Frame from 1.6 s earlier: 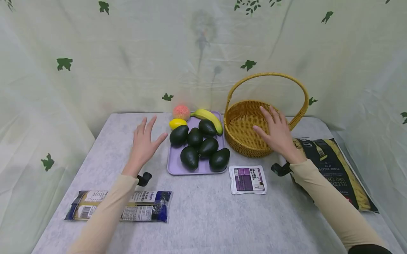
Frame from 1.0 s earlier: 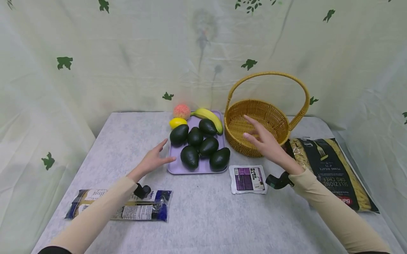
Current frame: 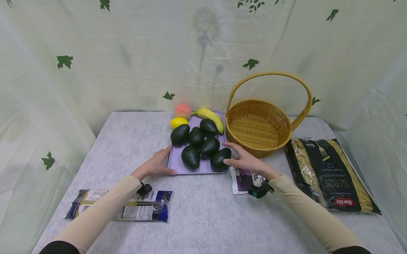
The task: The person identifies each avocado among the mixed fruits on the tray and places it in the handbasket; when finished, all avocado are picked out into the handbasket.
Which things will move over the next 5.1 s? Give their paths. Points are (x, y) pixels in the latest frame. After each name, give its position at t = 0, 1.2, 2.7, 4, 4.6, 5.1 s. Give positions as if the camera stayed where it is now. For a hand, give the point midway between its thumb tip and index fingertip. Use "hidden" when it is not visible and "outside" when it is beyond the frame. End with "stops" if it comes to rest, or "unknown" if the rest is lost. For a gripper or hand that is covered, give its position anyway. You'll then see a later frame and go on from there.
dark green avocado: (221, 159) (225, 151) (243, 116) (238, 118) stops
right hand: (217, 152) (220, 147) (237, 113) (243, 111) (230, 126) (215, 143)

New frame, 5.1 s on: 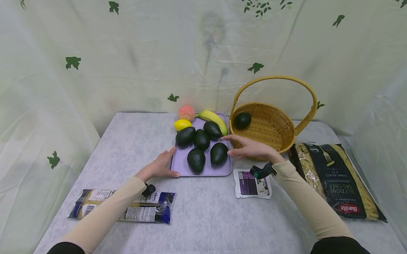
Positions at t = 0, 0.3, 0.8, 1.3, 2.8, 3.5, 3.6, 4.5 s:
dark green avocado: (219, 155) (219, 155) (217, 155) (216, 155) (257, 120) (261, 118) (262, 117) (259, 122)
right hand: (219, 146) (211, 150) (205, 152) (209, 152) (252, 115) stops

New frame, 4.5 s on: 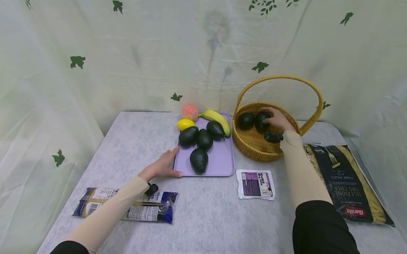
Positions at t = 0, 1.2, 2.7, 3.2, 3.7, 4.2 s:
dark green avocado: (199, 161) (199, 161) (199, 162) (203, 161) (236, 139) (269, 122)
right hand: (257, 115) (245, 129) (192, 158) (196, 156) (231, 133) (268, 115)

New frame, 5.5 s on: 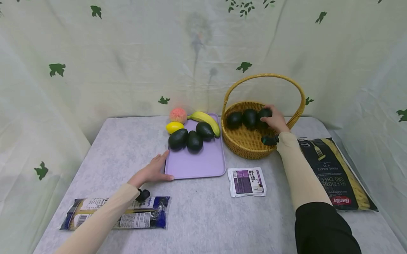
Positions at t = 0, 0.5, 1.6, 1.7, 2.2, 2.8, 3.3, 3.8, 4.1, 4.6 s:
dark green avocado: (195, 142) (195, 142) (195, 142) (195, 142) (195, 142) (195, 144) (206, 137) (239, 124) (250, 124) (239, 133)
right hand: (257, 113) (258, 121) (217, 127) (210, 130) (190, 138) (185, 142) (198, 134) (235, 122) (244, 122) (232, 131)

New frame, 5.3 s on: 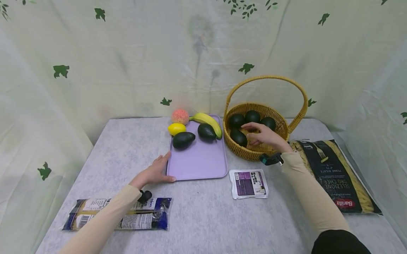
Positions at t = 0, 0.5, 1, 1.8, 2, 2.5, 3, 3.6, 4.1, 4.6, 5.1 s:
dark green avocado: (184, 140) (184, 140) (184, 140) (183, 141) (184, 141) (206, 136) (256, 128) (265, 133) (257, 141) stops
right hand: (238, 131) (223, 128) (190, 140) (175, 136) (175, 136) (199, 131) (251, 122) (259, 128) (251, 136) (253, 131) (236, 127)

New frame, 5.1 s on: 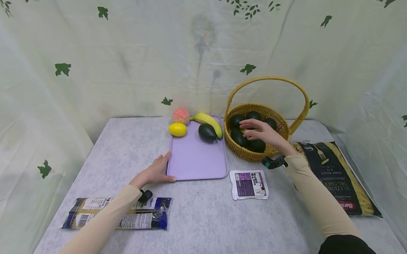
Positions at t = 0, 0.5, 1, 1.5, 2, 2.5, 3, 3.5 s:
dark green avocado: (207, 133) (207, 133) (207, 132) (206, 134) (207, 131) (245, 125) (273, 131) (273, 138)
right hand: (237, 127) (206, 127) (194, 131) (194, 134) (196, 129) (238, 122) (266, 127) (265, 133)

